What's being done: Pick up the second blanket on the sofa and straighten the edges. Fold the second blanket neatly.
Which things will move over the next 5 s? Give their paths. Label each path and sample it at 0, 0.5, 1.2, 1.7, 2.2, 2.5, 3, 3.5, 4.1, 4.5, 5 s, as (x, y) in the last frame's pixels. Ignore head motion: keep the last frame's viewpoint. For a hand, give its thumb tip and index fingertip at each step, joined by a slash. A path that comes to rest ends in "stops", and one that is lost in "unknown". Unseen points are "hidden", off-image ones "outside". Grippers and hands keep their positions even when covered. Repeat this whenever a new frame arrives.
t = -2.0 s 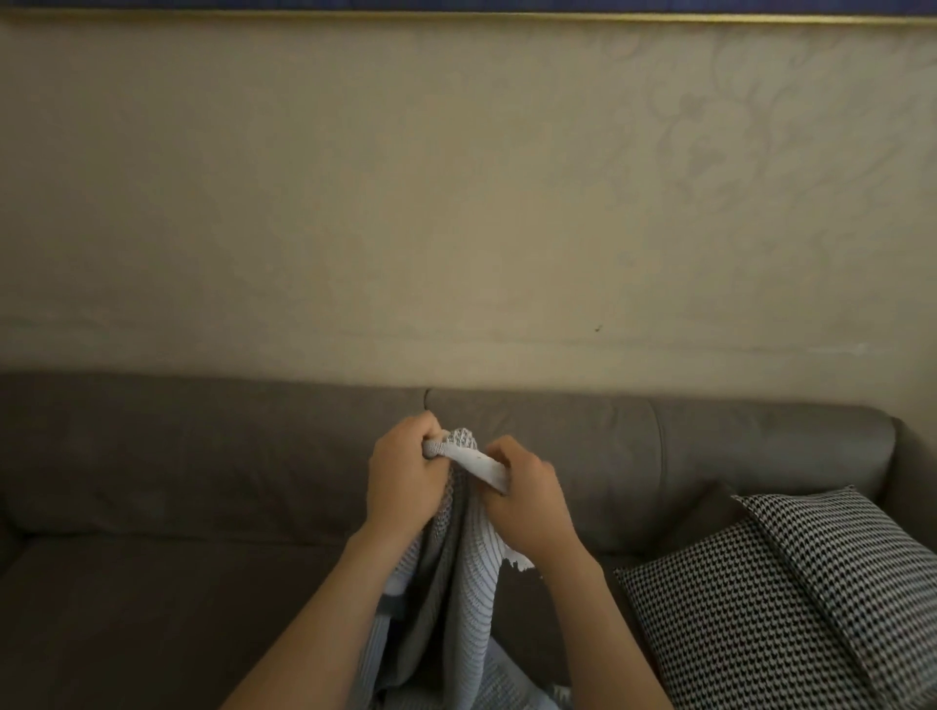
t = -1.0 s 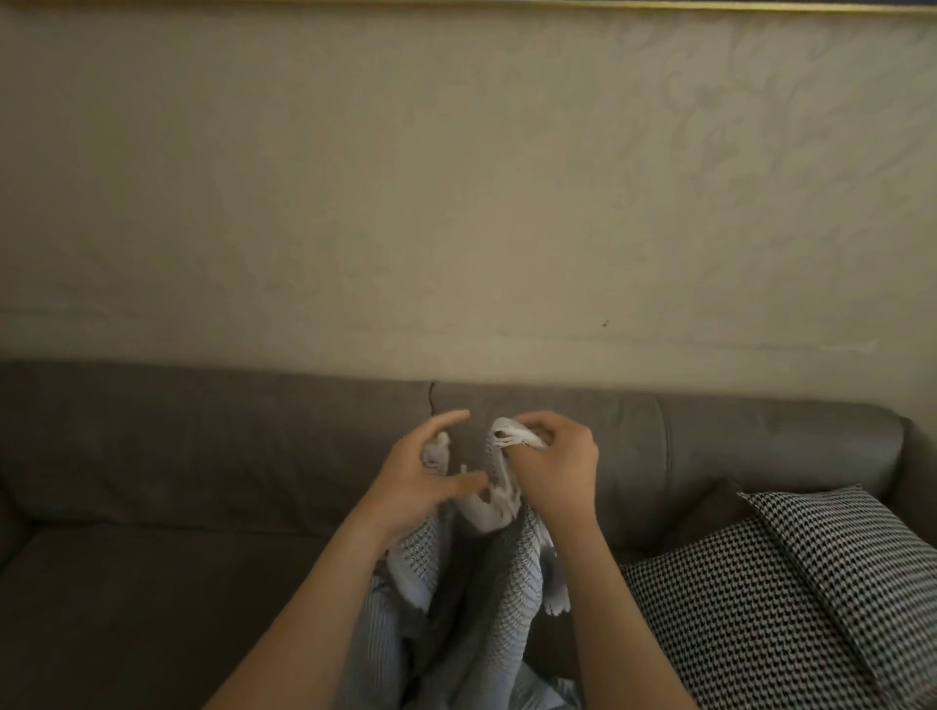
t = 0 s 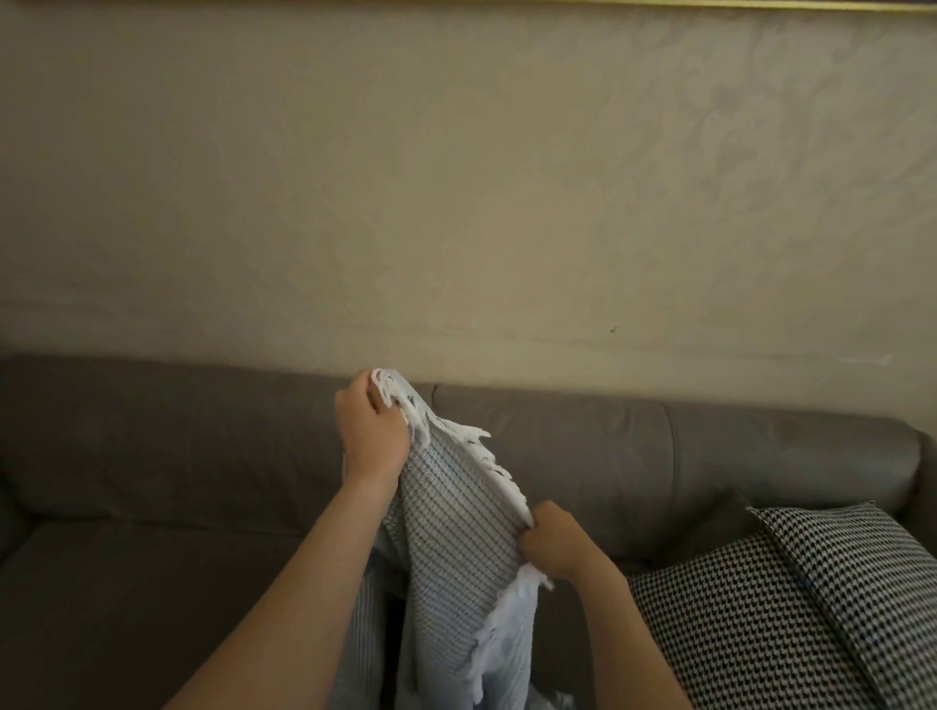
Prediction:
gray woven fringed blanket: (454, 564) (482, 583) (468, 571) (463, 581) (484, 612) (470, 595) (441, 587) (449, 561) (471, 599) (482, 605) (471, 591)
left hand: (374, 399)/(387, 390) (486, 476)/(509, 434) (440, 424)/(436, 432) (422, 425)/(417, 449) (456, 463)/(464, 452) (476, 468)/(487, 434) (466, 466)/(448, 447) (412, 410)/(407, 440) (430, 464)/(459, 440) (504, 474)/(521, 477) (428, 431)/(437, 451)
right hand: (528, 539)/(532, 542) (493, 462)/(506, 483) (528, 509)/(542, 507) (526, 511)/(531, 523) (575, 448)/(568, 409) (458, 503)/(468, 474) (522, 477)/(501, 471) (530, 454)/(534, 486) (524, 448)/(520, 425) (518, 465)/(510, 436) (536, 503)/(548, 509)

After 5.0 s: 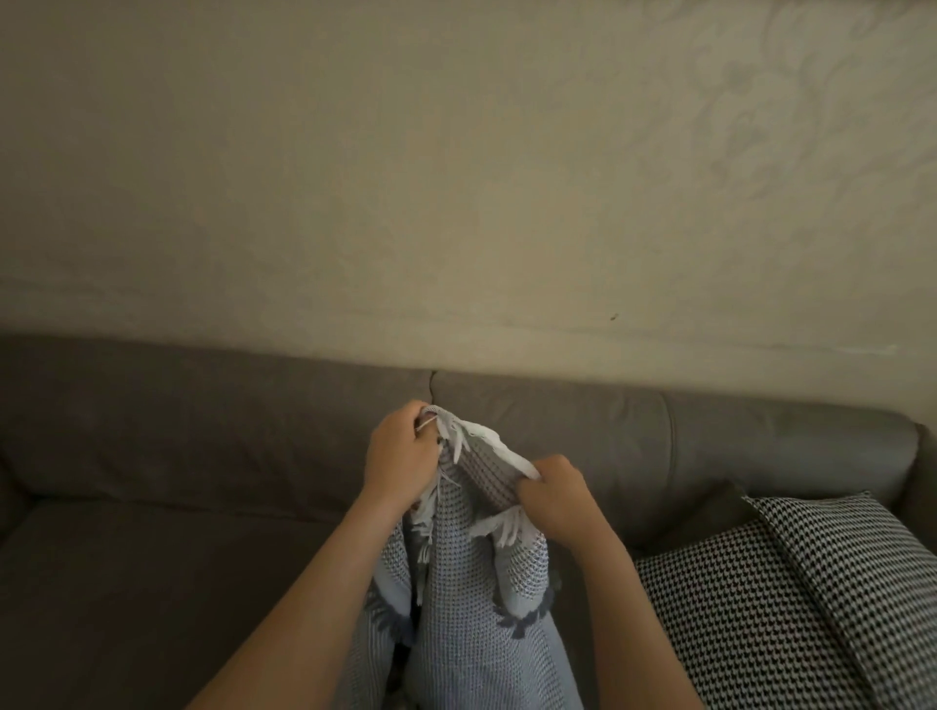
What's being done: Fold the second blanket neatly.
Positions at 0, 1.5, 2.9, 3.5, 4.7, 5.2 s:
left hand: (424, 418)/(433, 438) (476, 443)/(479, 426) (450, 443)/(464, 439) (445, 437)/(458, 428) (453, 462)/(474, 439) (450, 452)/(464, 424)
right hand: (532, 491)/(544, 498) (481, 474)/(470, 435) (506, 471)/(492, 450) (515, 436)/(514, 449) (473, 444)/(480, 463) (471, 444)/(469, 444)

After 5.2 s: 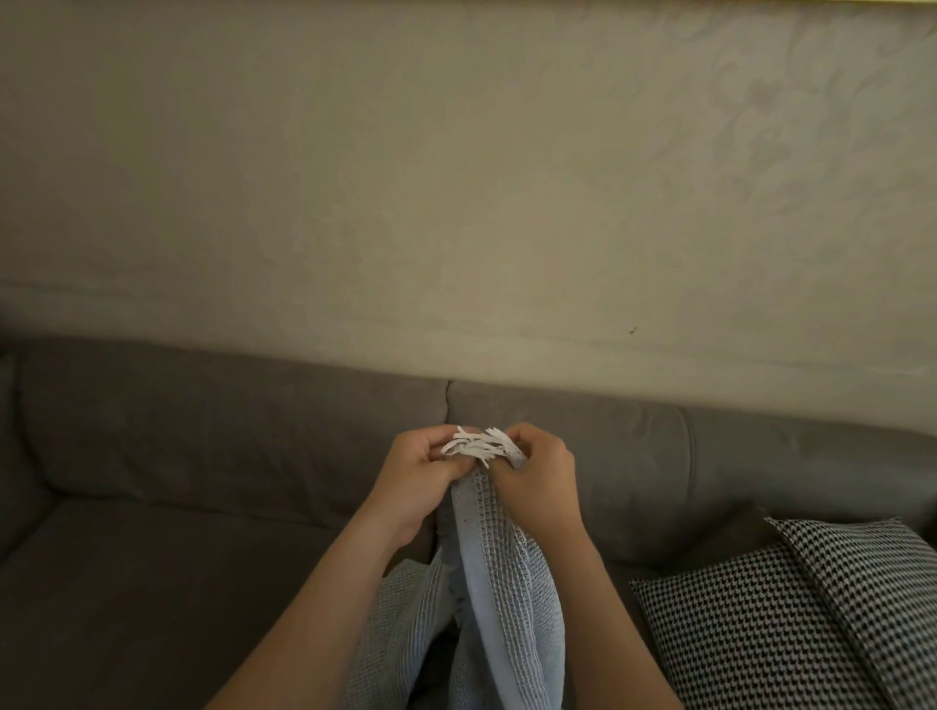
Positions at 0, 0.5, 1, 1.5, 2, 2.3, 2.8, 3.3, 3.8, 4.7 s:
gray woven fringed blanket: (476, 593) (474, 539) (471, 513) (447, 523) (439, 532) (451, 527) (455, 529) (475, 512) (492, 442) (475, 516)
left hand: (470, 461)/(484, 435) (441, 377)/(470, 359) (416, 308)/(440, 277) (422, 298)/(439, 261) (405, 320)/(421, 279) (402, 332)/(418, 291) (416, 332)/(433, 291) (380, 318)/(406, 287) (427, 269)/(442, 227) (485, 392)/(457, 385)
right hand: (491, 454)/(489, 455) (513, 422)/(530, 415) (516, 434)/(516, 407) (437, 412)/(446, 418) (433, 436)/(431, 450) (474, 452)/(499, 459) (491, 446)/(499, 471) (524, 393)/(526, 402) (528, 266)/(531, 273) (500, 404)/(510, 416)

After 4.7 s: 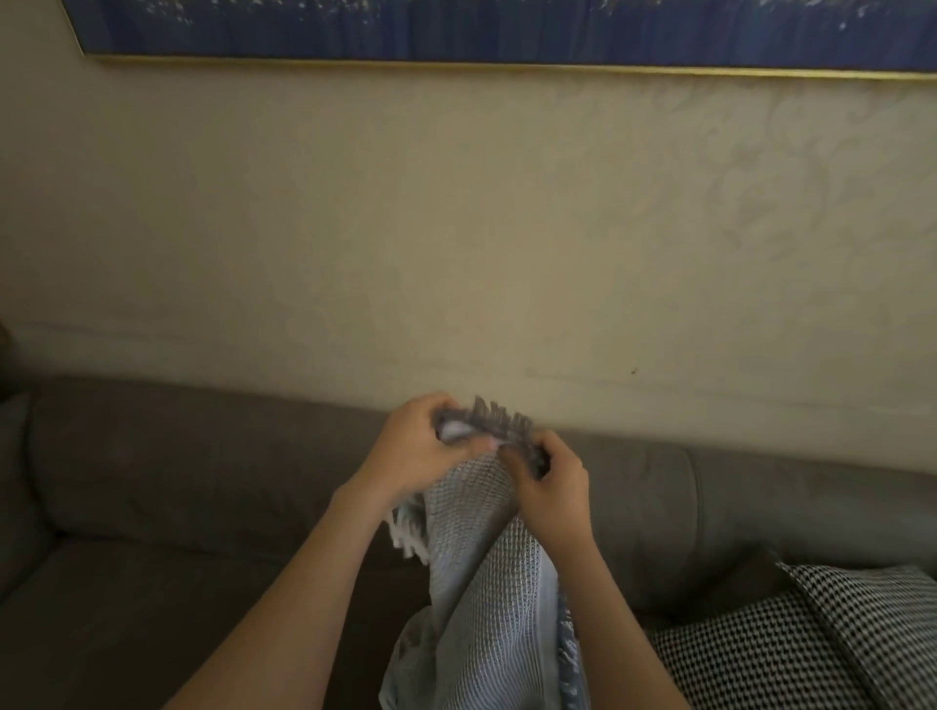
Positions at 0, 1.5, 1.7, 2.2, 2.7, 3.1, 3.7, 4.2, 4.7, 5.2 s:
gray woven fringed blanket: (483, 564) (454, 545) (449, 502) (451, 440) (436, 484) (416, 513) (427, 530) (428, 542) (432, 539) (443, 550)
left hand: (492, 438)/(465, 432) (473, 380)/(447, 413) (428, 314)/(421, 345) (323, 211)/(334, 228) (366, 295)/(379, 267) (392, 313)/(403, 285) (362, 333)/(375, 325) (355, 363)/(375, 358) (354, 380)/(370, 374) (371, 375)/(384, 375)
right hand: (507, 449)/(517, 462) (480, 530)/(517, 546) (500, 482)/(517, 496) (497, 327)/(504, 353) (525, 445)/(505, 435) (440, 466)/(453, 445) (492, 512)/(514, 522) (507, 519)/(527, 528) (508, 505)/(510, 484) (500, 474)/(514, 501)

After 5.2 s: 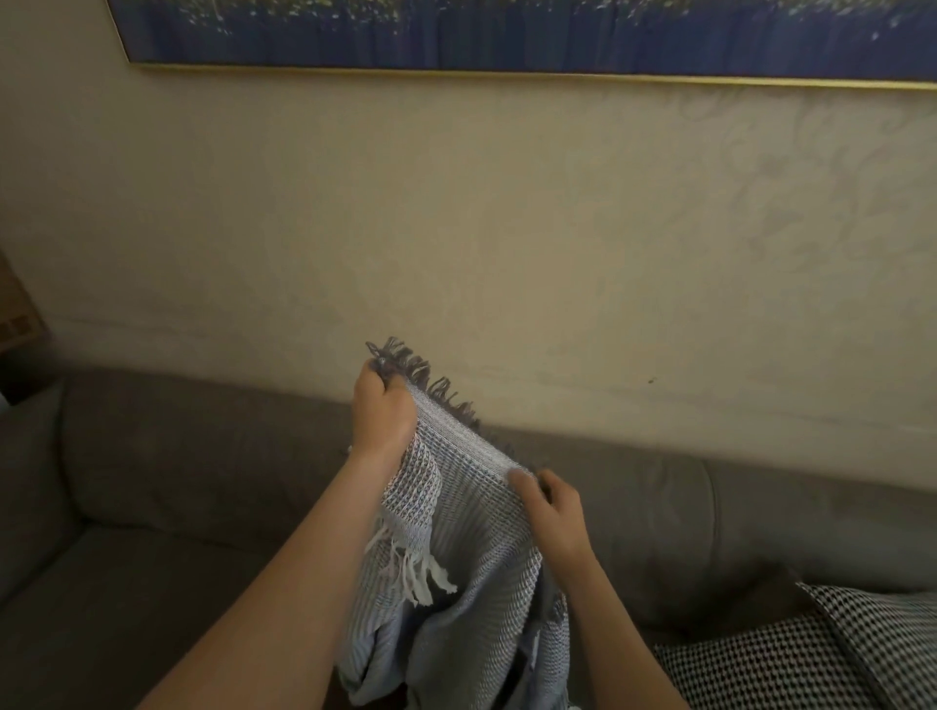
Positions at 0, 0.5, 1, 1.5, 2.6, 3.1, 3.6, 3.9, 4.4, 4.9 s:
gray woven fringed blanket: (457, 549) (463, 561) (471, 617) (491, 647) (442, 503) (447, 502) (442, 513) (464, 513) (446, 535) (440, 525)
left hand: (391, 373)/(404, 374) (374, 423)/(376, 407) (466, 512)/(475, 502) (495, 502)/(512, 497) (415, 309)/(409, 340) (401, 311)/(403, 332) (416, 311)/(417, 333) (418, 321)/(416, 346) (448, 336)/(447, 357) (428, 335)/(424, 363)
right hand: (515, 476)/(528, 503) (521, 451)/(544, 480) (498, 473)/(516, 497) (496, 491)/(502, 502) (536, 428)/(537, 434) (536, 442)/(538, 437) (510, 537)/(499, 522) (573, 464)/(561, 444) (468, 516)/(489, 517) (496, 509)/(490, 513)

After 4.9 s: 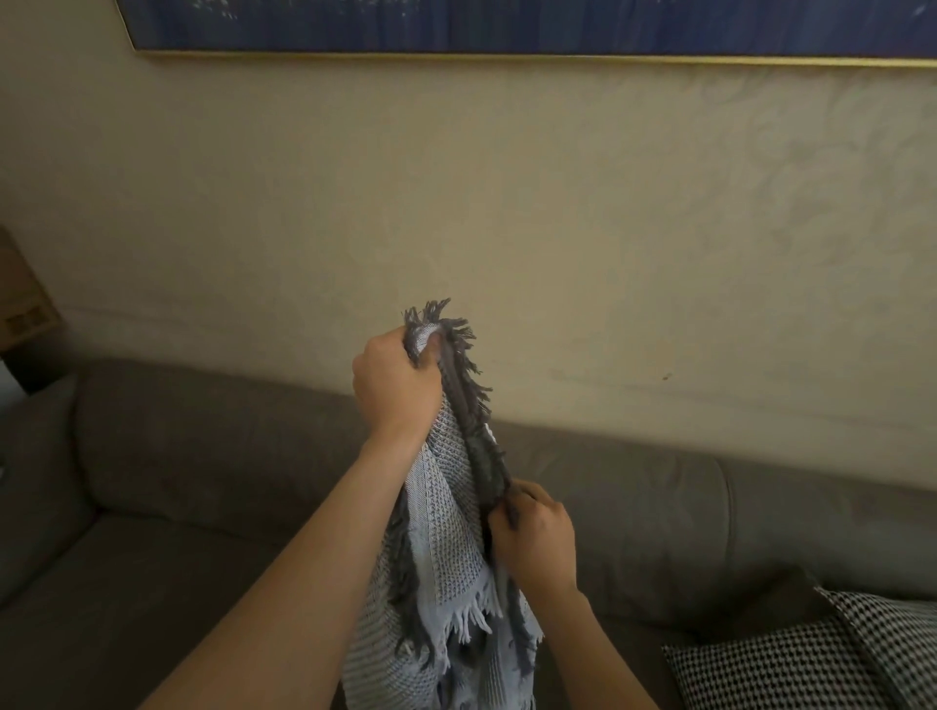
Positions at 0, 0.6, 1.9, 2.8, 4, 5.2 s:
gray woven fringed blanket: (447, 527) (448, 530) (493, 603) (494, 581) (433, 530) (434, 524)
left hand: (435, 331)/(432, 361) (424, 340)/(418, 372) (484, 518)/(489, 514) (507, 445)/(507, 444) (422, 334)/(427, 348) (400, 340)/(415, 342)
right hand: (505, 511)/(498, 514) (534, 511)/(538, 487) (538, 468)/(510, 431) (508, 424)/(524, 449) (458, 485)/(496, 464) (512, 511)/(489, 489)

